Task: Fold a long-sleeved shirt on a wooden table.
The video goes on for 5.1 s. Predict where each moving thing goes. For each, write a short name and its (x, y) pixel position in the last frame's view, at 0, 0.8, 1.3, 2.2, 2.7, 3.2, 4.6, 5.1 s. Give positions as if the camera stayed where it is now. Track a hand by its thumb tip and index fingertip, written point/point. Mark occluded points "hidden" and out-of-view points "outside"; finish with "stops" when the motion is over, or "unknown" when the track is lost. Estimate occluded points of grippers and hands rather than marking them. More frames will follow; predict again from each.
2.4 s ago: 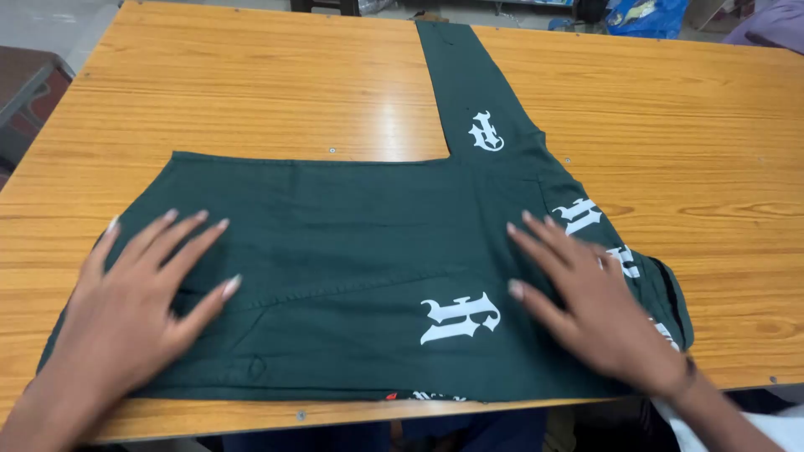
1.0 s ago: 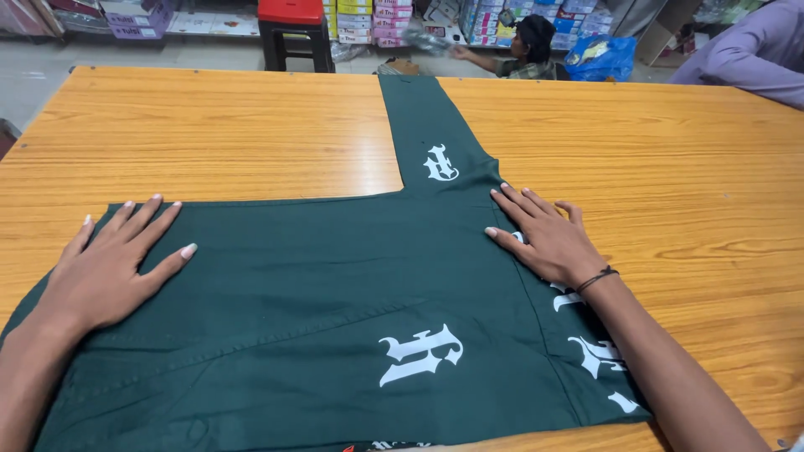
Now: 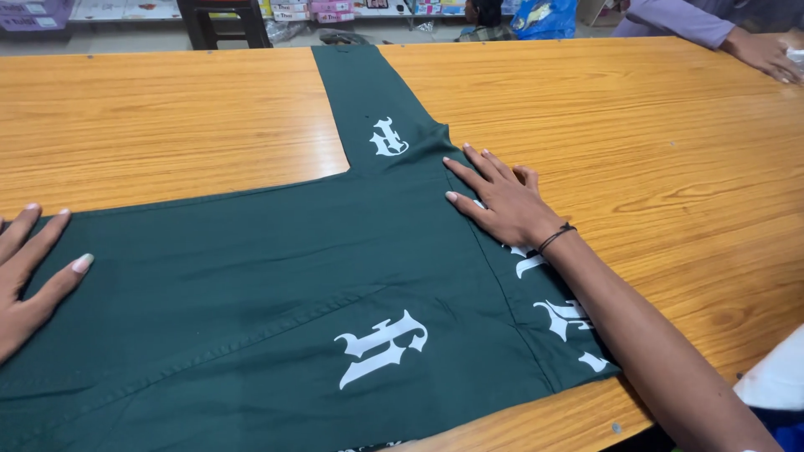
dark green long-sleeved shirt: (301, 282) (301, 282) (306, 280) (296, 286) (296, 291) (299, 291) (210, 264) (220, 261)
left hand: (86, 267)/(54, 222) (46, 228)/(19, 203) (134, 267)/(111, 205) (8, 241)/outside outside (123, 274)/(109, 215) (87, 254)/(53, 209) (92, 268)/(69, 215)
right hand: (454, 199)/(449, 162) (467, 169)/(482, 125) (432, 220)/(419, 171) (479, 160)/(479, 136) (481, 156)/(509, 125) (423, 230)/(404, 180) (432, 225)/(417, 180) (497, 149)/(490, 168)

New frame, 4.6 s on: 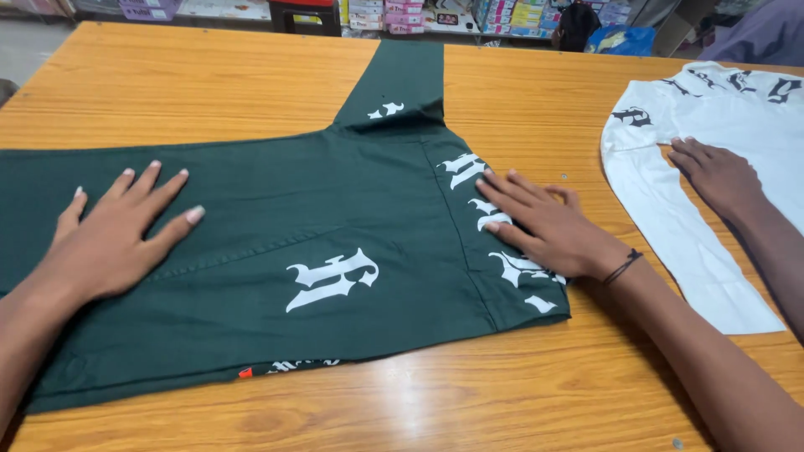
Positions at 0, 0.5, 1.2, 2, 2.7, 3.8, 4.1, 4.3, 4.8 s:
dark green long-sleeved shirt: (289, 232) (296, 232) (293, 233) (326, 230) (326, 243) (324, 242) (323, 239) (322, 237) (327, 265)
left hand: (185, 211)/(165, 168) (187, 223)/(176, 176) (186, 225)/(172, 178) (196, 217)/(189, 179) (210, 237)/(211, 194) (154, 211)/(129, 167) (152, 206)/(126, 166) (153, 204)/(129, 165) (158, 231)/(140, 184)
right hand: (493, 229)/(483, 185) (570, 164)/(558, 183) (542, 213)/(549, 195) (557, 214)/(566, 198) (508, 234)/(489, 210) (502, 233)/(494, 181) (500, 228)/(492, 181) (501, 229)/(492, 180) (516, 268)/(505, 211)

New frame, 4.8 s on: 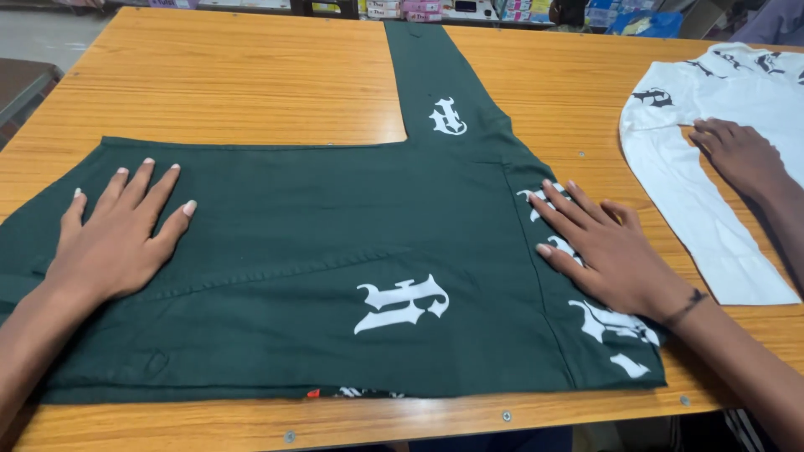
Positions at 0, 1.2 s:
right hand: (545, 253)/(533, 196) (476, 167)/(478, 124)

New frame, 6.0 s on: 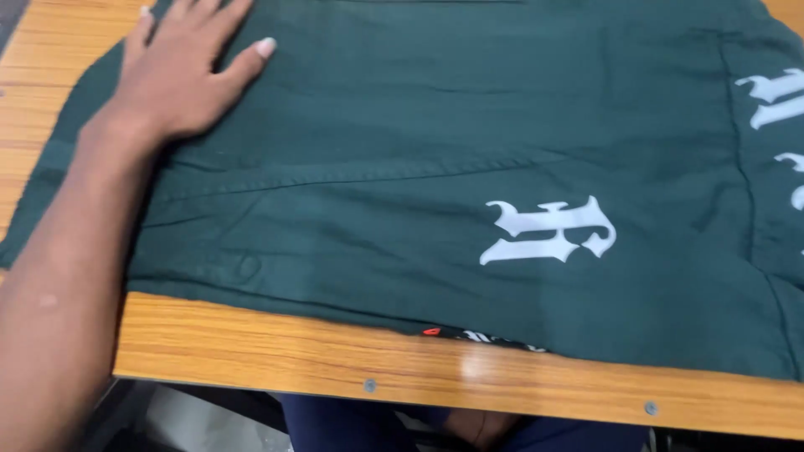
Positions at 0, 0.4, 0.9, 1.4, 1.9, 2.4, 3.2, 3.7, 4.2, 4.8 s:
dark green long-sleeved shirt: (440, 157) (440, 157) (440, 157) (440, 157) (440, 157) (446, 152) (453, 162) (453, 168) (452, 151) (459, 125)
left hand: (259, 48)/outside (264, 46)/outside (228, 30)/outside (317, 53)/outside (219, 26)/outside (220, 24)/outside outside outside outside outside

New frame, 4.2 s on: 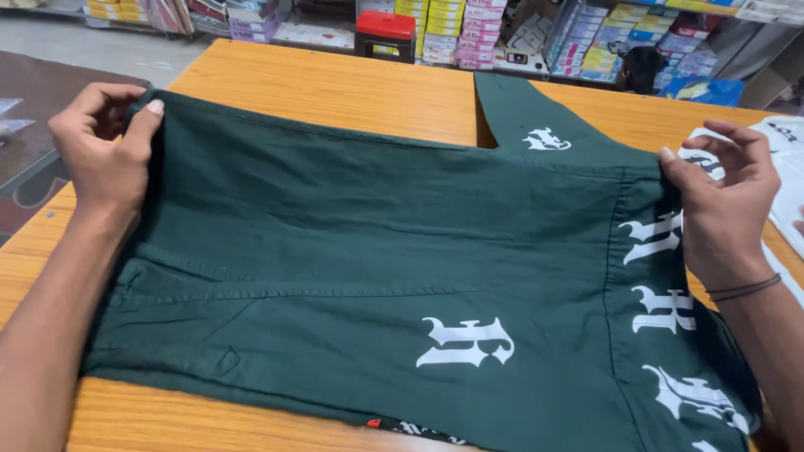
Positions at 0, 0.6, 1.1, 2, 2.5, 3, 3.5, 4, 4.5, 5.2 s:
dark green long-sleeved shirt: (402, 270) (406, 255) (409, 285) (415, 313) (417, 330) (421, 351) (433, 335) (441, 330) (426, 336) (428, 340)
left hand: (155, 104)/(147, 100) (133, 116)/(135, 112) (108, 191)/(111, 189) (111, 317)/(116, 299) (88, 324)/(111, 306) (390, 342)/(410, 273) (396, 358)/(416, 290) (398, 355)/(420, 289) (392, 348)/(414, 283) (394, 362)/(410, 302)
right hand: (666, 166)/(704, 133) (678, 162)/(696, 125) (734, 277)/(766, 223) (712, 393)/(734, 345) (731, 410)/(746, 359) (526, 322)/(497, 280) (561, 210)/(587, 172) (790, 265)/(782, 235) outside/(658, 411) (614, 333)/(607, 278)

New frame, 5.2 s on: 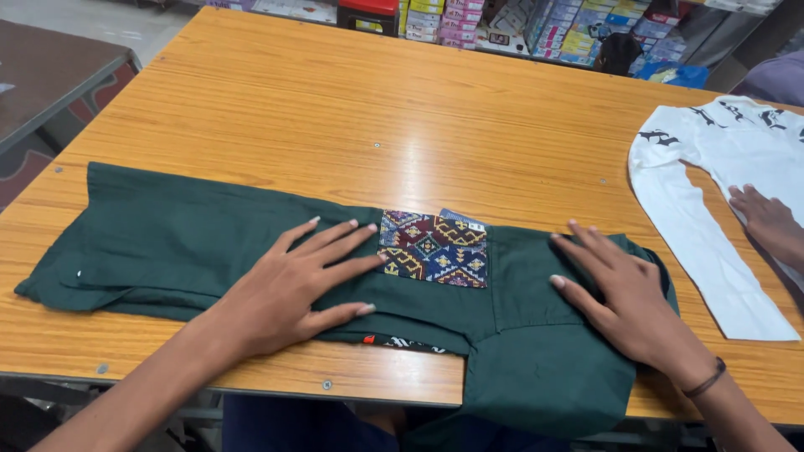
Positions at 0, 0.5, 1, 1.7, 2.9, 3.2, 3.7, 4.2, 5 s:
dark green long-sleeved shirt: (396, 295) (398, 284) (406, 302) (397, 298) (399, 253) (394, 235) stops
left hand: (363, 310)/(379, 257) (363, 248)/(378, 209) (442, 278)/(451, 221) (369, 286)/(367, 217) (190, 211)/(183, 163) (196, 176)/(193, 137) (189, 179)/(184, 143) stops
right hand: (562, 285)/(558, 238) (598, 240)/(598, 231) (495, 268)/(493, 225) (484, 276)/(481, 216) (501, 231)/(508, 184) (518, 216)/(530, 178) (522, 210)/(533, 176) stops

